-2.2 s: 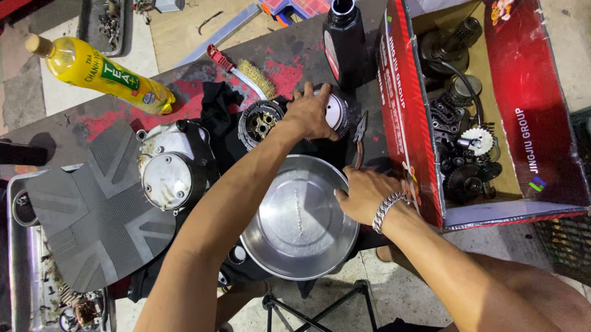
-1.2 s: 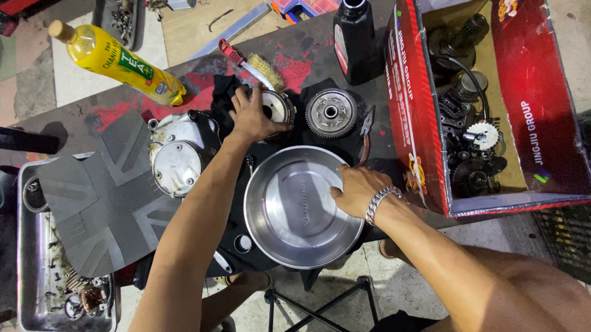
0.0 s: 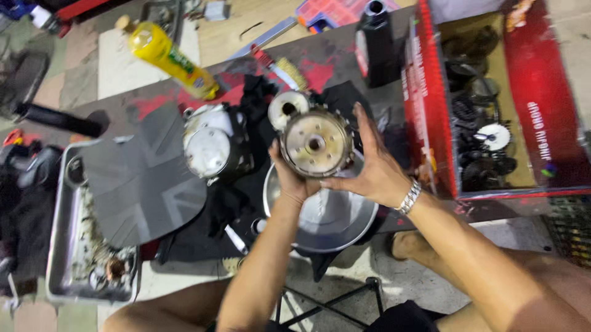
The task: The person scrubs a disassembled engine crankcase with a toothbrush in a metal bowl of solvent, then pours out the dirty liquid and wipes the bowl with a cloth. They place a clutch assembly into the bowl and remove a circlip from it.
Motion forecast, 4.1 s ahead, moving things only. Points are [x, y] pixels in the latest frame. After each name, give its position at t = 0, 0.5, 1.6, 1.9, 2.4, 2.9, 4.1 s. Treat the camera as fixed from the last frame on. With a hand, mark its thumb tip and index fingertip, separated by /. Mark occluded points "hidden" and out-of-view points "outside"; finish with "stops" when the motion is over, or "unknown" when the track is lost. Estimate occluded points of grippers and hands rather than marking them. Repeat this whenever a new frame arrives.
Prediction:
silver splined clutch hub: [289, 108] [289, 108] [289, 108] [289, 108] [295, 110] [288, 150] [320, 198]
round clutch basket with gear: [315, 145] [292, 199] [316, 198] [318, 197] [318, 197] [318, 197] hidden
left hand: [274, 140]/[313, 123] [267, 192]/[310, 172] [295, 202]/[290, 199] [288, 183]/[283, 193] [298, 135]/[290, 86] [251, 150]/[289, 135] [288, 212]/[286, 204]
right hand: [326, 187]/[364, 105] [327, 192]/[345, 207] [340, 199]/[353, 209] [330, 177]/[352, 185] [333, 185]/[332, 160] [326, 155]/[330, 136] [328, 202]/[328, 194]

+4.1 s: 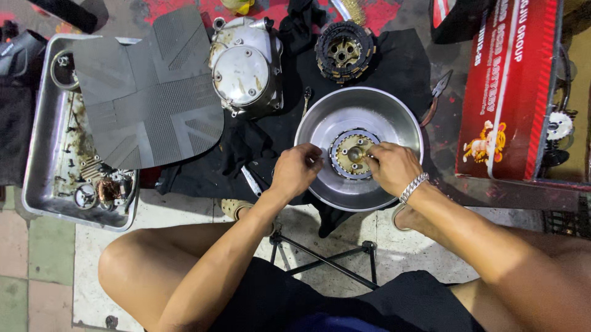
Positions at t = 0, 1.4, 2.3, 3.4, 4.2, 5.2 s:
black clutch friction plate ring: [344, 50] [344, 50] [344, 50] [345, 49] [355, 101] [363, 123]
left hand: [321, 162]/[319, 153] [448, 300]/[434, 303] [317, 288]/[310, 275] [345, 76]/[345, 68] [324, 116]/[327, 115] [331, 139]/[332, 138]
right hand: [366, 159]/[367, 152] [402, 164]/[404, 155] [404, 174]/[406, 157] [405, 151]/[402, 128] [395, 123]/[387, 114] [398, 138]/[391, 136]

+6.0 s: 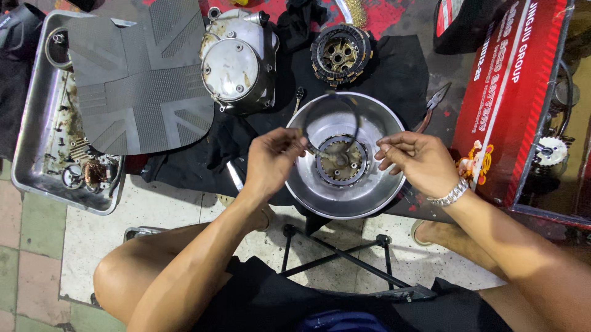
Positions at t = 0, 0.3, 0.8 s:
black clutch friction plate ring: [331, 124] [332, 65] [338, 48]
left hand: [304, 141]/[305, 139] [309, 84]/[313, 88] [301, 80]/[306, 104]
right hand: [387, 150]/[380, 146] [372, 152]/[369, 149] [378, 144]/[368, 132]

